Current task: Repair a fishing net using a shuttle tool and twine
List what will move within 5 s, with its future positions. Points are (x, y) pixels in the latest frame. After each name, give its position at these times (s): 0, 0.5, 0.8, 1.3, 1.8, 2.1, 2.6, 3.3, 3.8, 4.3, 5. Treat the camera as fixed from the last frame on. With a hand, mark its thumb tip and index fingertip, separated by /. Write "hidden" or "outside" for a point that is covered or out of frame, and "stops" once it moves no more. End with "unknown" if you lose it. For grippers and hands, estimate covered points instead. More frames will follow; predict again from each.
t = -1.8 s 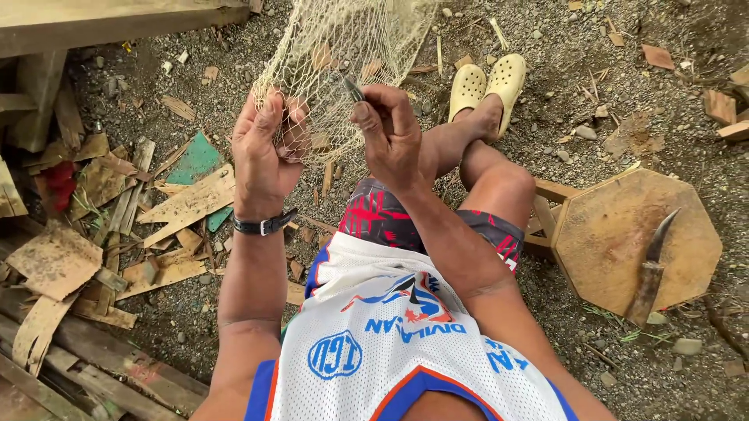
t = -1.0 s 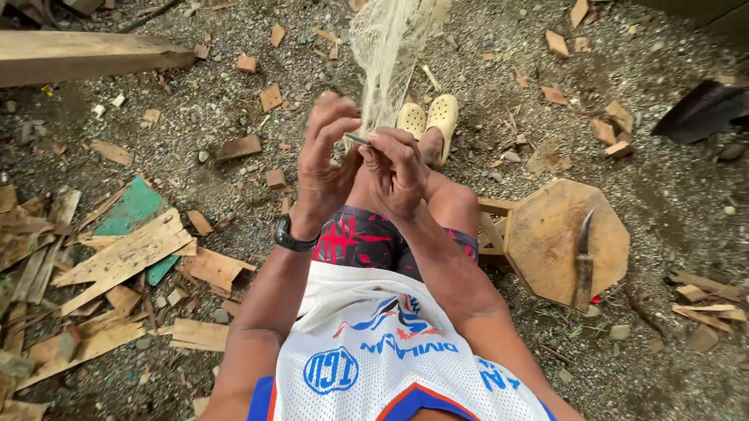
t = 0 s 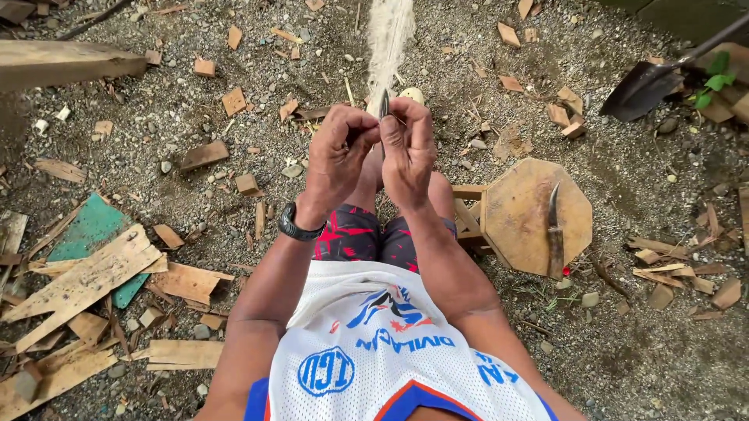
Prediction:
gray netting shuttle: (384, 108) (395, 111) (415, 116) (417, 105) (384, 111) (362, 124) (357, 114) (354, 156) (353, 172) (318, 225) (345, 236)
cream fishing net: (389, 49) (360, 67) (358, 72) (357, 88) (344, 97) (340, 87) (347, 76) (345, 88) (347, 93) (342, 93) (368, 92)
left hand: (378, 130)/(376, 124) (362, 133)/(359, 130) (356, 129)/(354, 128) (343, 125)/(340, 122) (326, 122)/(319, 104) (310, 114)/(309, 103) (308, 111)/(311, 105) (315, 120)/(315, 114) (318, 127)/(304, 108) (320, 124)/(314, 122) (330, 135)/(328, 135)
right hand: (390, 122)/(391, 109) (391, 117)/(395, 109) (429, 121)/(433, 113) (441, 106)/(439, 104) (404, 91)/(397, 95) (369, 101)/(356, 93) (330, 121)/(328, 110) (338, 155)/(338, 163) (338, 173)/(343, 176) (320, 217)/(306, 207) (343, 233)/(330, 227)

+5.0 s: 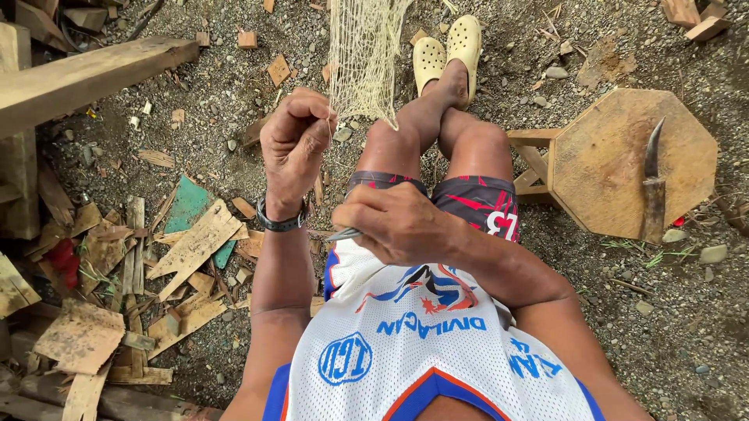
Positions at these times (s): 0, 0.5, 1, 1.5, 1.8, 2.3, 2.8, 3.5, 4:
gray netting shuttle: (348, 234) (371, 229) (369, 229) (160, 359) (147, 361) (145, 348) (233, 231) (334, 96) (306, 80)
cream fishing net: (365, 58) (352, 66) (337, 69) (332, 70) (338, 67) (331, 68) (352, 45) (363, 31) (368, 27)
left hand: (328, 118)/(328, 118) (323, 133)/(322, 130) (309, 123)/(312, 121) (289, 127)/(294, 122) (293, 119)/(297, 117) (307, 122)/(306, 116) (307, 128)/(310, 115) (332, 107)/(335, 108) (341, 103)/(340, 87)
right hand: (343, 233)/(332, 225) (367, 223)/(357, 219) (375, 241)/(365, 221) (206, 333)/(170, 330) (184, 341)/(156, 332) (177, 329)/(156, 317) (370, 126)/(308, 109) (358, 103)/(351, 99) (320, 89)/(311, 72)

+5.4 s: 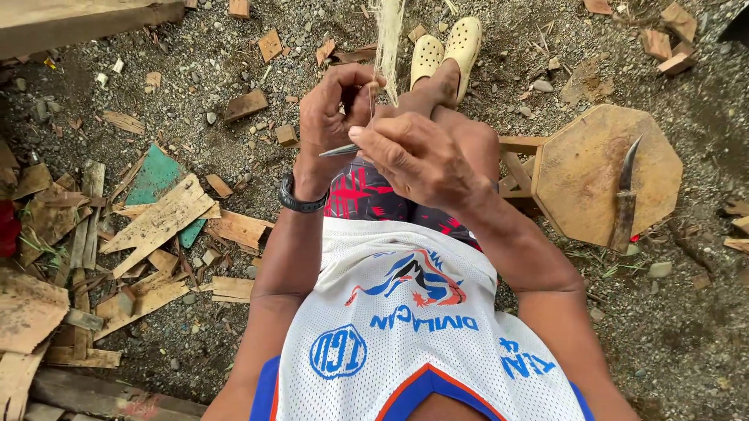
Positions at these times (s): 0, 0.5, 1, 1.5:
gray netting shuttle: (349, 149) (532, 144) (406, 152) (388, 165)
cream fishing net: (390, 42) (405, 49) (404, 49) (392, 48)
left hand: (369, 85)/(370, 80) (371, 95)/(373, 93) (368, 96)/(368, 93) (363, 102)/(366, 95)
right hand: (365, 152)/(357, 133) (535, 150)/(540, 136) (396, 159)/(392, 140) (382, 171)/(374, 150)

